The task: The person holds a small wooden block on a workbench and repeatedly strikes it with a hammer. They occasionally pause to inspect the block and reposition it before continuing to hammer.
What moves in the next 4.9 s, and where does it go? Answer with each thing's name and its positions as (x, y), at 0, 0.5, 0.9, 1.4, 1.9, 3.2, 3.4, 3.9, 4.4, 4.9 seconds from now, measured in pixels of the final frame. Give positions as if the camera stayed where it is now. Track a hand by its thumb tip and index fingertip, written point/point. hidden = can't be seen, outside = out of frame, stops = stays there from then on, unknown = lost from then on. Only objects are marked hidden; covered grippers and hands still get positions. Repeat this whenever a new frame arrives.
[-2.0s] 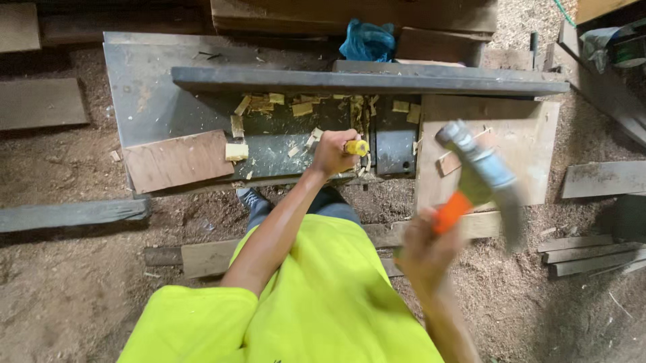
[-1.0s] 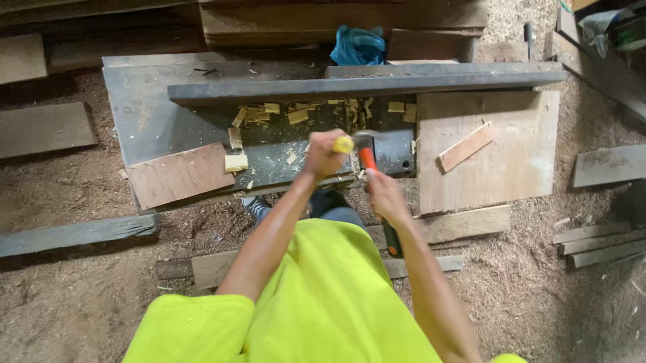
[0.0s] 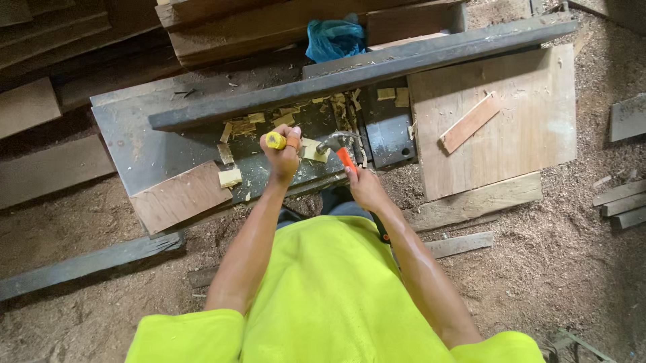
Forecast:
claw hammer with orange and black handle: (350, 169) (364, 166) (338, 192) (333, 194) (339, 193) (371, 187) (375, 178) (387, 162) (378, 151) (369, 129)
yellow-handled chisel: (279, 143) (297, 143) (301, 141) (310, 144) (313, 143) (294, 133) (326, 138) (320, 138) (317, 145) (293, 146)
left hand: (297, 128)/(293, 147) (312, 128)/(308, 144) (314, 127)/(306, 143) (322, 133)/(313, 144) (326, 140)/(326, 138) (311, 127)/(310, 138) (336, 140)/(328, 137) (329, 143)/(320, 138) (328, 152)/(321, 149) (303, 143)/(294, 140)
right hand: (349, 169)/(351, 184) (365, 174)/(365, 183) (346, 192)/(351, 194) (347, 197)/(352, 200) (346, 197)/(349, 197) (362, 191)/(370, 198) (364, 188)/(368, 193) (366, 180)/(371, 185) (359, 172)/(363, 178) (358, 143)/(369, 132)

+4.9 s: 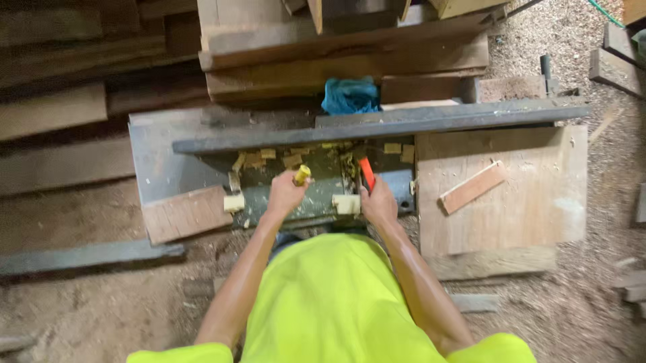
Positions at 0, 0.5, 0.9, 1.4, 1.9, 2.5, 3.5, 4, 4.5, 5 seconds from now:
small pale wooden block: (346, 204) (340, 198) (348, 182) (324, 214) (331, 212) (328, 215) (334, 212) (343, 164) (320, 131) (330, 129)
left hand: (309, 178)/(301, 174) (315, 176)/(302, 155) (334, 178)/(335, 168) (286, 186)/(297, 189) (316, 211)/(312, 199) (309, 205)/(306, 203) (328, 225)/(334, 216) (299, 150)/(296, 148) (289, 151)/(288, 136) (290, 151)/(289, 143)
right hand: (361, 185)/(375, 175) (334, 210)/(337, 187) (334, 194)/(355, 162) (304, 235)/(329, 194) (311, 220)/(334, 189) (311, 228)/(331, 199) (326, 244)/(329, 182) (345, 171)/(348, 143) (316, 133)/(329, 127) (314, 141)/(329, 127)

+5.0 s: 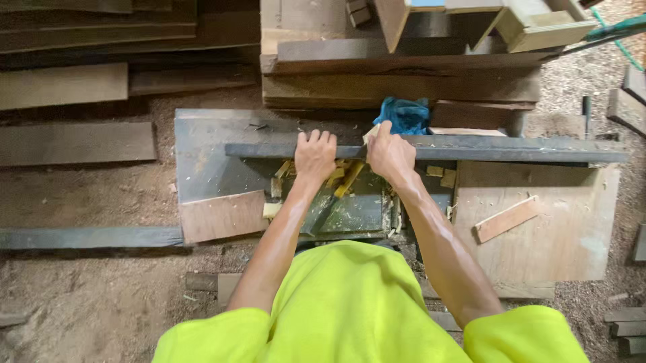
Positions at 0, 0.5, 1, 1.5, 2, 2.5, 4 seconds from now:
small pale wooden block: (373, 135) (335, 134) (330, 130) (352, 127) (387, 150) (421, 207) (408, 266)
left hand: (325, 152)/(327, 143) (326, 156)/(310, 140) (322, 141)/(305, 145) (330, 161)/(312, 132) (362, 159)/(364, 132) (404, 214)/(413, 181) (417, 301)/(437, 250)
right hand: (356, 145)/(373, 133) (336, 140)/(344, 141) (327, 146)/(334, 148) (348, 126)/(358, 129) (403, 150)/(385, 148) (436, 200)/(411, 191) (426, 251)/(392, 232)

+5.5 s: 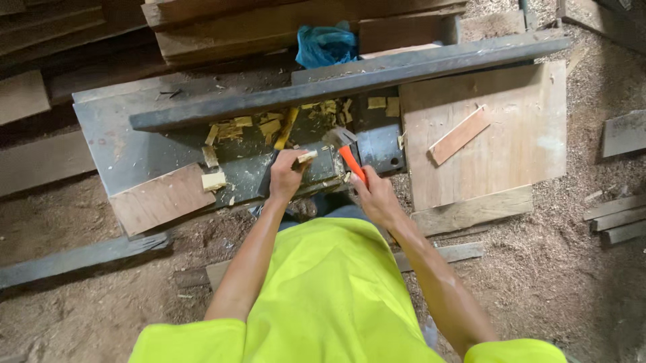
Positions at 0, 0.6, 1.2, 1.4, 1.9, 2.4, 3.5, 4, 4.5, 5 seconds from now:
claw hammer with orange and black handle: (355, 169) (344, 182) (348, 179) (347, 178) (343, 179) (349, 178) (345, 183) (338, 193) (328, 188) (331, 187)
right hand: (357, 177)/(360, 180) (344, 185)/(348, 187) (344, 186)/(347, 188) (343, 183)/(349, 184) (342, 185)/(347, 188) (345, 182)/(350, 184) (339, 187)/(345, 191) (328, 194)/(336, 190) stops

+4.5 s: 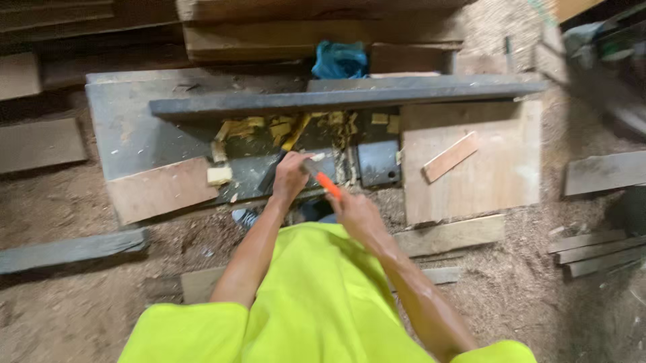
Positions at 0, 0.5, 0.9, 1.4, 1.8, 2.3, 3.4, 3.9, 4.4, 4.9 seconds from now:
claw hammer with orange and black handle: (333, 190) (338, 189) (341, 194) (339, 188) (327, 190) (351, 177) (371, 186) (363, 194) (357, 188) (360, 175)
right hand: (333, 197)/(338, 197) (333, 197)/(340, 195) (334, 193)/(341, 188) (340, 192)/(345, 194) (330, 196)/(337, 198) (353, 183)/(352, 188) (373, 188)/(371, 206) (364, 196)/(365, 210) (359, 188)/(361, 189) (362, 179)/(360, 185)

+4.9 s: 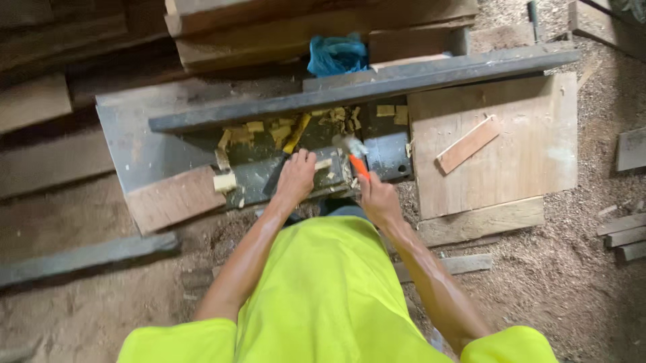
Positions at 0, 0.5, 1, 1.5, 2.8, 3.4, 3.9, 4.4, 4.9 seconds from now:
claw hammer with orange and black handle: (362, 172) (362, 186) (367, 175) (365, 184) (399, 173) (362, 182) (366, 182) stops
left hand: (310, 168)/(313, 159) (305, 169)/(311, 159) (308, 165)/(311, 154) (305, 168)/(310, 159) (321, 163)/(326, 159) (320, 171)/(314, 150) stops
right hand: (364, 177)/(364, 182) (363, 185)/(364, 191) (365, 179)/(368, 178) (360, 186)/(364, 184) (394, 180)/(390, 197) (360, 187)/(364, 196) (359, 187)/(364, 188) (364, 179)/(367, 180) (359, 180)/(359, 183)

